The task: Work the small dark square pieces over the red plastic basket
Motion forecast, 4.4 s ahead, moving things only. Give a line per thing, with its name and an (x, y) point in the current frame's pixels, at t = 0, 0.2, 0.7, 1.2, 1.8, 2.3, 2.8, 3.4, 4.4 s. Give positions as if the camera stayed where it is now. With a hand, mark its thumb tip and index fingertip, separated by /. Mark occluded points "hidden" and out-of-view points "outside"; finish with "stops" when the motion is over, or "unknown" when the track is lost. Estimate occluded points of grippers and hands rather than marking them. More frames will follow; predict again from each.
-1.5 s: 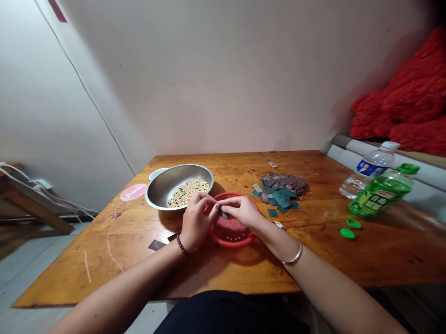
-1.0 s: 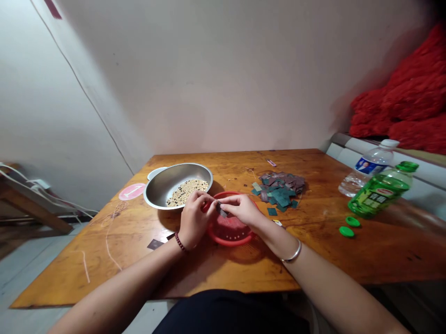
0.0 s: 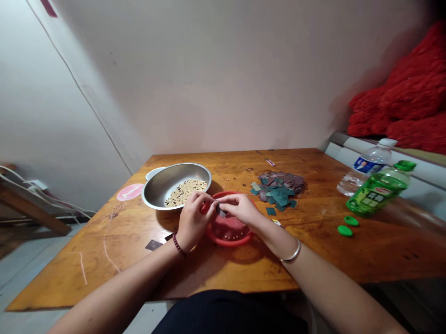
left hand: (216, 203)/(216, 204) (216, 203)/(216, 204) (216, 204)/(215, 198) (217, 204)/(213, 195) (216, 205)/(213, 197) (217, 205)/(212, 194) (216, 204)/(209, 203) (215, 204)/(210, 206) (216, 204)/(210, 207)

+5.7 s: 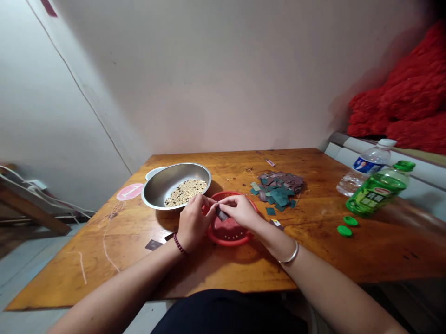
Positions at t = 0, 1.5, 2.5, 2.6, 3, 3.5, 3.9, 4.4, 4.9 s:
small dark square pieces: (221, 214) (222, 214) (222, 214) (222, 214) (221, 213) (223, 205) (218, 209) (217, 211) (217, 213)
right hand: (219, 206)/(215, 206) (220, 206)/(215, 205) (221, 206)/(216, 206) (220, 206)/(216, 206) (219, 205)/(215, 206) (222, 199)/(220, 199) (220, 200)/(217, 200) (218, 202)/(216, 203) (218, 204)/(215, 204)

